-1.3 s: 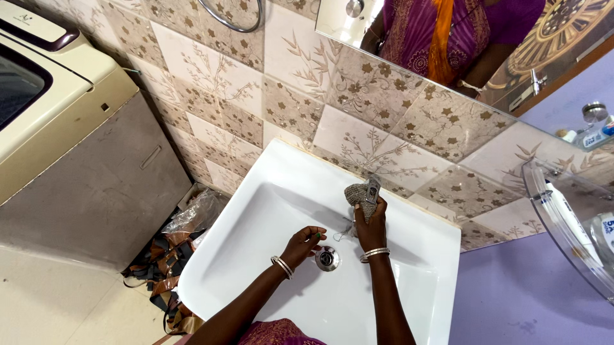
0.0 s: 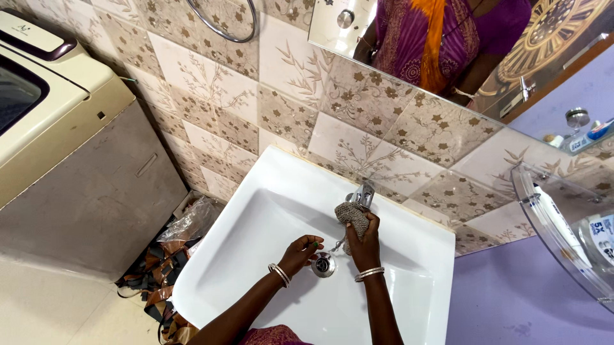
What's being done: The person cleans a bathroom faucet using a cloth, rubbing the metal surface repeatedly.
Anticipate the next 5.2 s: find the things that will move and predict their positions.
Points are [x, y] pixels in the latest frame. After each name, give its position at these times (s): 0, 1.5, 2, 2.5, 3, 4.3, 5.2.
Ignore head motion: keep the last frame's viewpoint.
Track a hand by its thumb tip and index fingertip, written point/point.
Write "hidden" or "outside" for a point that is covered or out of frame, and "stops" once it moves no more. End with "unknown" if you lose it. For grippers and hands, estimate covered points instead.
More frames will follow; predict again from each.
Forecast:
grey-brown knitted cloth: [353, 216] [367, 183] [359, 205] [364, 185] [357, 205] [361, 188] [356, 221]
left hand: [317, 243]/[321, 242] [362, 186]/[366, 175] [354, 213]/[354, 201] [354, 191]/[356, 187] [354, 215]/[352, 200] [355, 190]/[357, 176] [349, 225]/[354, 211]
right hand: [350, 225]/[364, 214] [366, 187]/[371, 174] [357, 213]/[362, 195] [357, 187]/[367, 177] [354, 211]/[361, 193] [358, 192]/[363, 173] [353, 228]/[369, 214]

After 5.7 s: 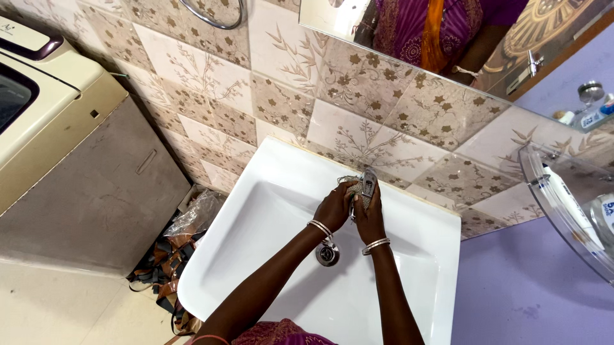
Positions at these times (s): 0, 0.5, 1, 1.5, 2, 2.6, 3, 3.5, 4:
grey-brown knitted cloth: [354, 191] [355, 210] [357, 199] [353, 207] [355, 203] [369, 206] [369, 188] [369, 173] [366, 189]
left hand: [350, 193]/[354, 184] [346, 211]/[347, 202] [347, 197]/[347, 194] [343, 206]/[344, 202] [344, 203]/[345, 199] [357, 210]/[360, 192] [359, 190]/[362, 180] [361, 172]/[361, 166] [356, 188]/[359, 180]
right hand: [357, 195]/[373, 176] [350, 215]/[368, 199] [351, 202]/[366, 189] [346, 213]/[368, 195] [348, 208]/[368, 192] [364, 214]/[384, 191] [364, 193]/[376, 177] [364, 176]/[377, 164] [361, 193]/[375, 178]

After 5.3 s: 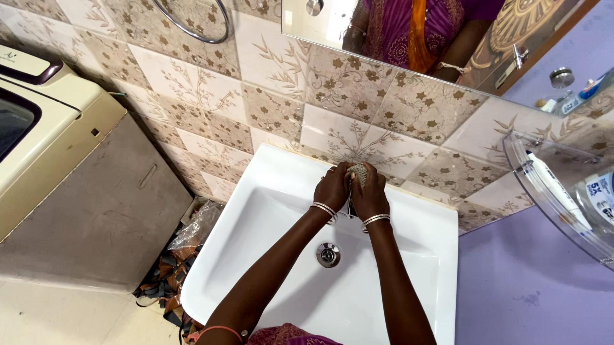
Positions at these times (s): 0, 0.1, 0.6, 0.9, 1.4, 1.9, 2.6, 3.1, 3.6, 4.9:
grey-brown knitted cloth: [358, 173] [358, 173] [355, 186] [357, 175] [355, 193] [356, 177] [354, 184] stops
left hand: [351, 173]/[350, 167] [350, 172]/[350, 166] [346, 186]/[347, 179] [349, 176]/[348, 170] [346, 195]/[346, 187] [347, 178]/[346, 172] [345, 185]/[344, 179] stops
right hand: [354, 176]/[367, 162] [354, 176]/[366, 162] [349, 190]/[364, 172] [352, 179]/[366, 163] [349, 196]/[364, 178] [350, 182]/[367, 164] [348, 188]/[364, 170] [347, 190]/[364, 171] stops

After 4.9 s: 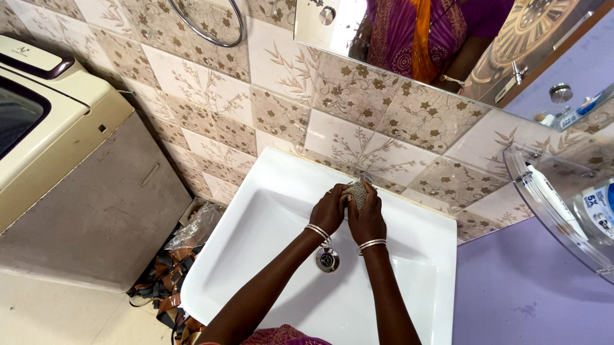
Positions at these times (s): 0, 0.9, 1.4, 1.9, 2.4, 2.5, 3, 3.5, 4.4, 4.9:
grey-brown knitted cloth: [357, 194] [361, 182] [338, 247] [333, 279] [320, 280] [317, 279] [325, 286] [326, 285] [329, 284] [342, 257]
left hand: [346, 194]/[346, 188] [350, 182]/[350, 174] [326, 246]/[328, 237] [326, 270]/[327, 262] [317, 250]/[315, 250] [313, 247]/[313, 250] [317, 278]/[316, 260] [318, 265]/[320, 258] [321, 253]/[336, 254] [330, 257]/[329, 226]
right hand: [349, 198]/[366, 180] [355, 184]/[372, 169] [333, 250]/[345, 231] [324, 286]/[342, 263] [326, 280]/[326, 277] [324, 278]/[324, 275] [331, 285]/[328, 281] [337, 286]/[332, 278] [345, 280]/[341, 266] [358, 251]/[363, 242]

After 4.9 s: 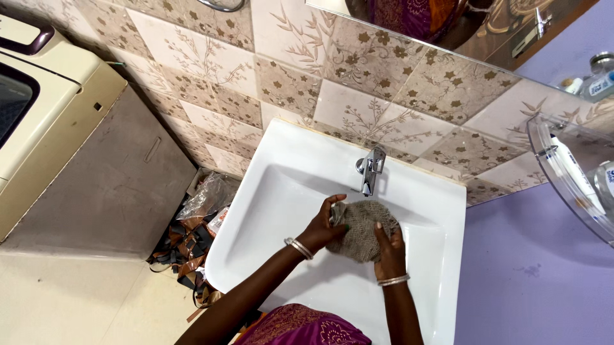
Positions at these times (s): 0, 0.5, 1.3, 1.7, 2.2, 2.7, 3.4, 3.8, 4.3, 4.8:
grey-brown knitted cloth: [361, 230] [366, 192] [366, 200] [365, 193] [364, 193] [358, 202] [360, 215] [363, 198] [361, 205] [358, 214]
left hand: [349, 232]/[346, 199] [358, 198]/[365, 180] [364, 208]/[363, 181] [363, 188]/[366, 173] [363, 189]/[364, 177] [354, 209]/[355, 196] [354, 213]/[354, 199] [359, 187]/[358, 170] [357, 201]/[353, 184] [353, 212]/[350, 200]
right hand: [377, 224]/[380, 214] [372, 202]/[379, 187] [373, 203]/[376, 198] [378, 185]/[381, 176] [375, 189]/[381, 180] [363, 211]/[370, 188] [368, 210]/[366, 197] [375, 186]/[375, 178] [370, 196]/[370, 189] [369, 203]/[366, 195]

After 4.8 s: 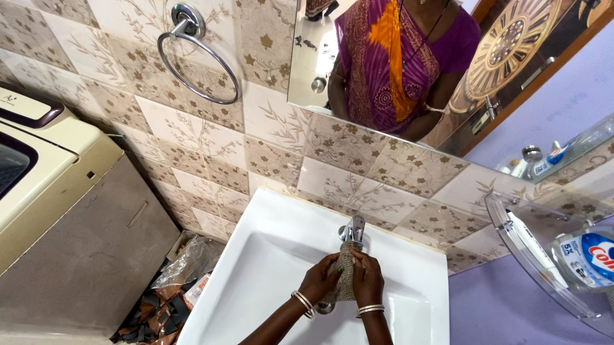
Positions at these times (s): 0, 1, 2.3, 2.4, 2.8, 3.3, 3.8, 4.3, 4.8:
grey-brown knitted cloth: [345, 271] [355, 218] [349, 247] [347, 245] [345, 248] [337, 286] [331, 303] [327, 295] [326, 327]
left hand: [340, 270]/[337, 257] [350, 238]/[348, 218] [344, 248]/[343, 225] [343, 247]/[341, 224] [340, 261]/[338, 241] [329, 289]/[332, 270] [316, 299]/[316, 280] [302, 312]/[310, 297] [290, 306]/[293, 297]
right hand: [356, 259]/[353, 252] [355, 227]/[356, 210] [356, 246]/[361, 232] [356, 243]/[365, 227] [354, 248]/[357, 239] [342, 279]/[344, 271] [333, 301]/[348, 281] [310, 323]/[315, 295] [320, 336]/[321, 323]

